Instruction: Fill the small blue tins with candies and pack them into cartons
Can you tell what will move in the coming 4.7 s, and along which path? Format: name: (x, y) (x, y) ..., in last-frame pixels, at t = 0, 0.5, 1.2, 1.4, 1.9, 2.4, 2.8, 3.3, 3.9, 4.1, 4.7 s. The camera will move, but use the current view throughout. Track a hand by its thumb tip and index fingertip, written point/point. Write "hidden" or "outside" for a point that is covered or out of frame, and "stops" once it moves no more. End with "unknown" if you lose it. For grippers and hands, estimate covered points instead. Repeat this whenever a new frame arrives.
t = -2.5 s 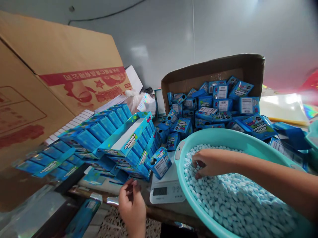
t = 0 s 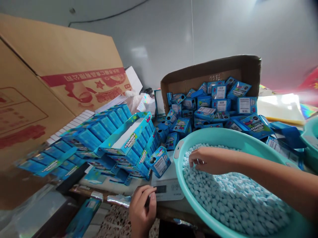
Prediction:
small blue candy tin: (160, 162) (160, 160) (175, 149) (174, 148) (177, 148) (176, 149) (158, 158) (161, 160) stops
left hand: (152, 194)/(156, 190) (164, 164)/(151, 162) (169, 158)/(179, 143) (174, 156)/(177, 144) (178, 157)/(177, 144) (178, 156)/(173, 145) (162, 164)/(152, 161) (133, 186)/(131, 188) (137, 185)/(130, 181) (137, 185)/(129, 181) (137, 187)/(133, 182)
right hand: (197, 166)/(193, 169) (196, 166)/(192, 167) (193, 153)/(185, 151) (195, 158)/(184, 154) (195, 154)/(185, 153) (198, 146)/(189, 144) (202, 158)/(193, 156) (204, 172)/(198, 164) (205, 168)/(204, 170) (205, 168)/(203, 171) (206, 171)/(203, 170)

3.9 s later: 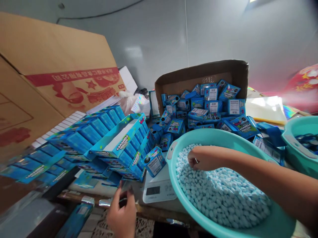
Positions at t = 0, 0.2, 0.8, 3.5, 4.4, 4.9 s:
left hand: (130, 188)/(123, 184) (129, 188)/(122, 184) (131, 189)/(126, 185) (130, 199)/(140, 198) (114, 219)/(121, 230) (121, 208)/(124, 225)
right hand: (197, 168)/(196, 170) (197, 168)/(195, 171) (198, 171)/(195, 170) (181, 163)/(187, 164) (189, 170)/(188, 170) (192, 164)/(191, 169)

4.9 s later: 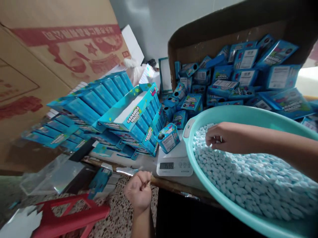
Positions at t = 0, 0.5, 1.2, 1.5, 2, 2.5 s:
small blue candy tin: (168, 138) (168, 137) (186, 122) (191, 124) (190, 124) (166, 140)
left hand: (137, 179)/(140, 192) (173, 144)/(146, 132) (192, 134)/(203, 126) (200, 137)/(214, 132) (190, 135)/(188, 123) (170, 144)/(157, 135)
right hand: (214, 144)/(212, 149) (203, 133)/(193, 129) (209, 108)/(204, 120) (210, 105)/(204, 119) (207, 111)/(200, 128) (210, 151)/(202, 137)

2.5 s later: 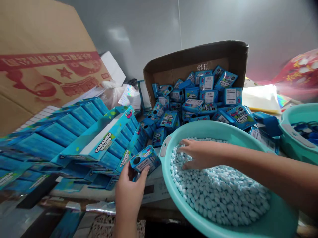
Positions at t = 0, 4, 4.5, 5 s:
left hand: (148, 167)/(135, 158) (140, 204)/(143, 197) (136, 207)/(139, 198) (139, 183)/(124, 176)

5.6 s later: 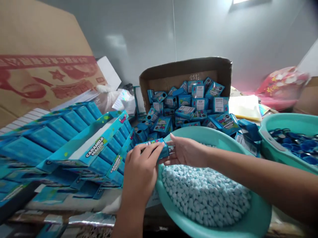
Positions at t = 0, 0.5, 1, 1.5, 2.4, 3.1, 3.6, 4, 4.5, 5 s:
small blue candy tin: (155, 149) (138, 163) (139, 166) (139, 166) (139, 166) (138, 167) (133, 183) (140, 167) (120, 139) (98, 108)
left hand: (153, 158)/(163, 145) (142, 167)/(127, 161) (102, 203)/(105, 205) (97, 210)/(103, 211) (134, 176)/(131, 162) (131, 181)/(124, 166) (24, 206)/(44, 174) (85, 157)/(92, 155) (90, 155)/(97, 158) (90, 155)/(99, 159)
right hand: (168, 134)/(162, 147) (167, 151)/(172, 159) (179, 170)/(173, 162) (182, 166)/(181, 166) (179, 162)/(175, 161) (128, 186)/(130, 158) (112, 188)/(115, 169) (135, 166)/(130, 157) unknown

